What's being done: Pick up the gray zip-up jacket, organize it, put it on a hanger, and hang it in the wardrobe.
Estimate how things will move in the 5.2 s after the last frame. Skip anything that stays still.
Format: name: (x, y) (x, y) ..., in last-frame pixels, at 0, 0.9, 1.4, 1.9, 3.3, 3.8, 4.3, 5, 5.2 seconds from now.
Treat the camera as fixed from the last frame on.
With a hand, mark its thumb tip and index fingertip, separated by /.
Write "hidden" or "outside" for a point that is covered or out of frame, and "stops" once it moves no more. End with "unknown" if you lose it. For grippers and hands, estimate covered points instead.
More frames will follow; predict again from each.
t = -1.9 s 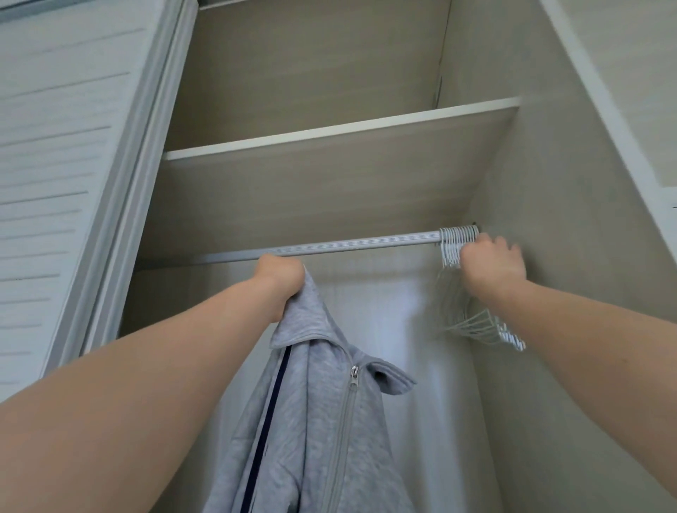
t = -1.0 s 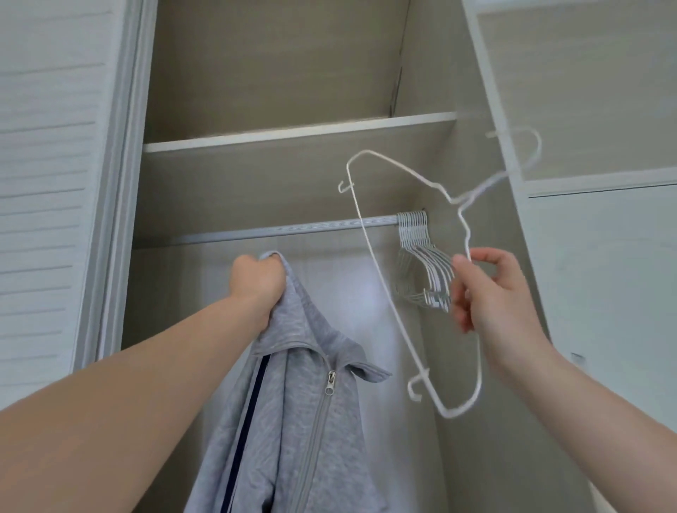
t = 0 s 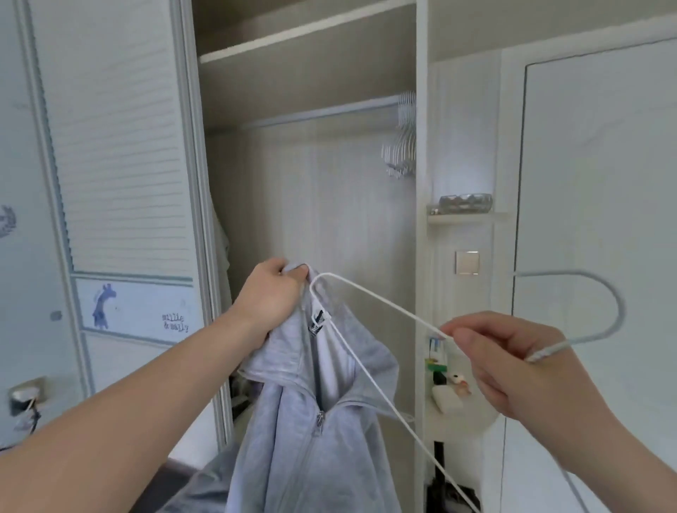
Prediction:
gray zip-up jacket: (312, 413) outside outside outside outside outside outside outside outside
white clothes hanger: (465, 354) outside outside outside outside outside outside outside outside
left hand: (302, 267)/(294, 282) outside outside outside outside outside outside outside outside
right hand: (459, 333)/(444, 340) outside outside outside outside outside outside outside outside

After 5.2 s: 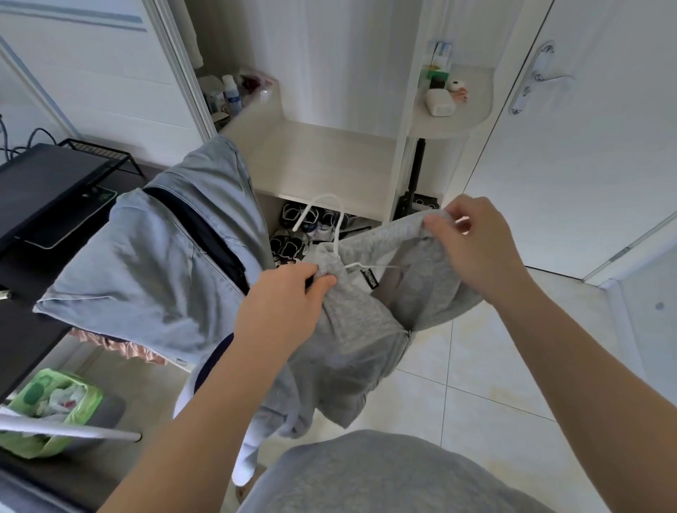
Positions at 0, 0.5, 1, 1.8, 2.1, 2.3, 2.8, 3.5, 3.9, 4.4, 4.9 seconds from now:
gray zip-up jacket: (344, 328) (351, 331) (350, 347) (328, 321) (326, 330) (324, 337) (328, 308) (349, 335) (327, 334) (342, 350) (330, 347)
white clothes hanger: (341, 259) (332, 263) (322, 238) (272, 232) (254, 231) (249, 231) (311, 244) (397, 234) (410, 254) (375, 263) (321, 244)
left hand: (332, 272)/(306, 301) (323, 279)/(303, 308) (323, 270)/(310, 297) (261, 250)/(255, 272) (241, 254)/(236, 276) (240, 253)/(227, 281) (293, 259)/(289, 275) (232, 273)/(240, 270) (187, 242)/(177, 274) (284, 276)/(285, 279) (267, 267)/(256, 288)
right hand: (428, 213)/(438, 231) (421, 213)/(431, 229) (346, 302)/(381, 304) (414, 248)/(424, 247) (430, 251)/(435, 251) (433, 252)/(435, 252) (405, 258)/(390, 265) (398, 256)/(410, 276) (413, 268)/(432, 293) (383, 277)/(395, 302) (395, 294)/(391, 279)

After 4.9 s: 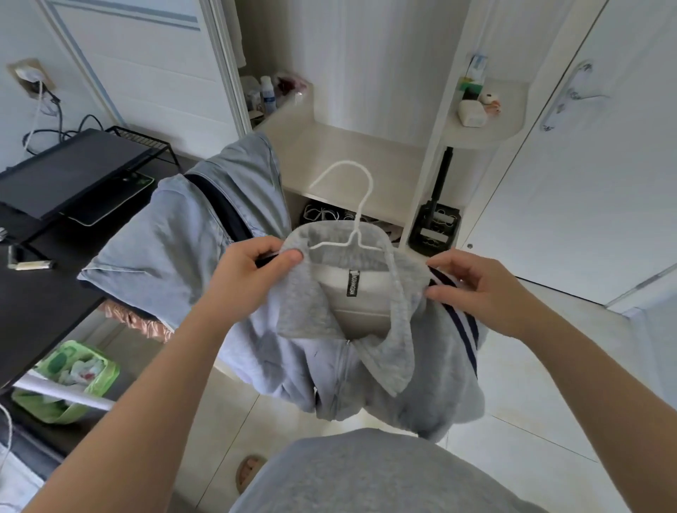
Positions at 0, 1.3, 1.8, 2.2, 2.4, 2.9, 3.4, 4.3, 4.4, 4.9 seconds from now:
gray zip-up jacket: (354, 333) (364, 323) (424, 314) (401, 251) (380, 198) (305, 19) outside outside outside outside
white clothes hanger: (354, 235) (369, 227) (435, 203) (403, 123) (389, 53) outside outside outside outside outside
left hand: (302, 252)/(288, 271) (315, 241)/(298, 263) (365, 265)/(367, 254) (375, 254)/(374, 241) (375, 213)/(369, 210) (304, 53)/(302, 49) outside outside outside outside
right hand: (422, 288)/(419, 274) (444, 268)/(434, 277) (475, 281)/(470, 290) (412, 201)/(412, 204) (390, 137)/(389, 131) outside outside outside outside outside

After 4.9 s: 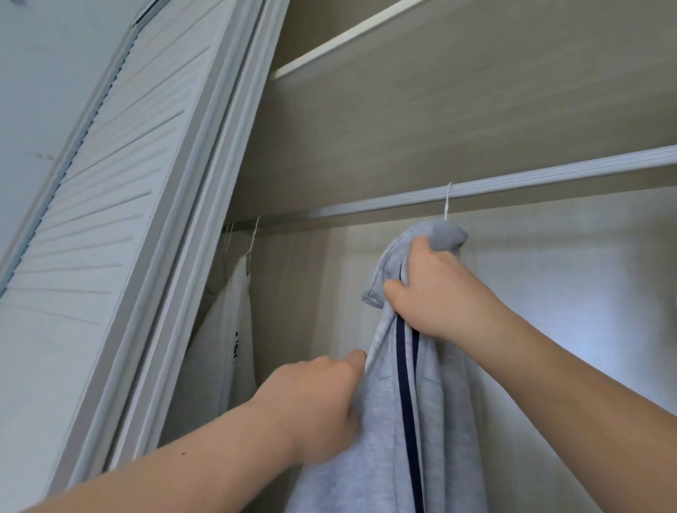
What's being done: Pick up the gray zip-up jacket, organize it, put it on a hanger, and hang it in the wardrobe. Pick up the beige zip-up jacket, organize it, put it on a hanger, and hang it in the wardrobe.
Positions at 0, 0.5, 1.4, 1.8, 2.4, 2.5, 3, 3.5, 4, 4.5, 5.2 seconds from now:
gray zip-up jacket: (407, 386) (310, 376) (236, 394) (234, 482) hidden hidden hidden hidden hidden hidden hidden
white clothes hanger: (446, 206) (322, 222) (266, 232) (266, 232) hidden hidden hidden hidden hidden hidden hidden
left hand: (349, 403)/(354, 379) (244, 395)/(261, 363) (231, 379)/(246, 344) outside/(130, 492) unknown
right hand: (391, 275)/(414, 264) (298, 268)/(305, 272) (285, 304)/(271, 291) (221, 350)/(224, 292) unknown

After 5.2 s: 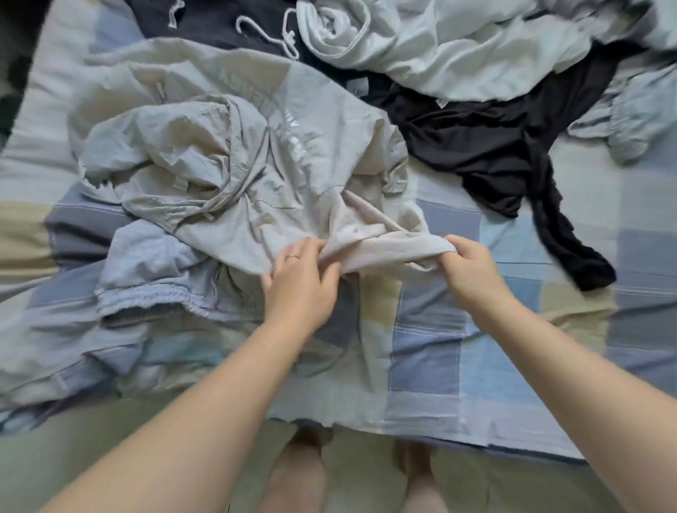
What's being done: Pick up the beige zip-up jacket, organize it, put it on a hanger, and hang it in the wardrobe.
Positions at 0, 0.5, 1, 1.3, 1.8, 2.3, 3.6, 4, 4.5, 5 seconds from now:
left hand: (335, 265)/(325, 247) outside unknown

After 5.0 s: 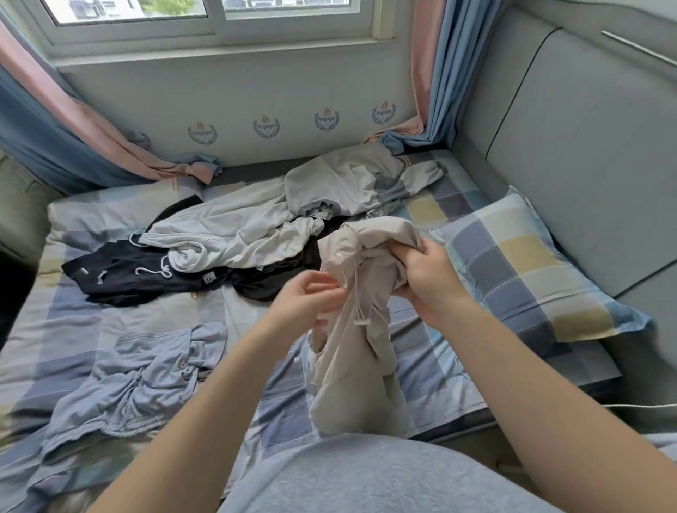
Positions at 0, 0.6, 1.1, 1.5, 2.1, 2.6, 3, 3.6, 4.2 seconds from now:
beige zip-up jacket: (360, 317) (371, 307) (305, 317) (323, 314) (402, 337) (398, 308) (342, 306) (338, 320) (394, 321)
left hand: (345, 292)/(338, 283) (306, 285)/(315, 299) (274, 240)/(293, 238) (270, 221)/(286, 218) (385, 330)/(372, 291) (314, 242)/(318, 259) (295, 212)/(308, 225) (249, 196)/(263, 206) (393, 316)/(364, 289)
right hand: (386, 240)/(376, 236) (443, 198)/(445, 202) (382, 268)/(384, 265) (354, 318)/(349, 320) (393, 240)/(385, 253) (439, 237)/(450, 238) (392, 263)/(404, 250) (410, 294)/(403, 306) (433, 227)/(415, 239)

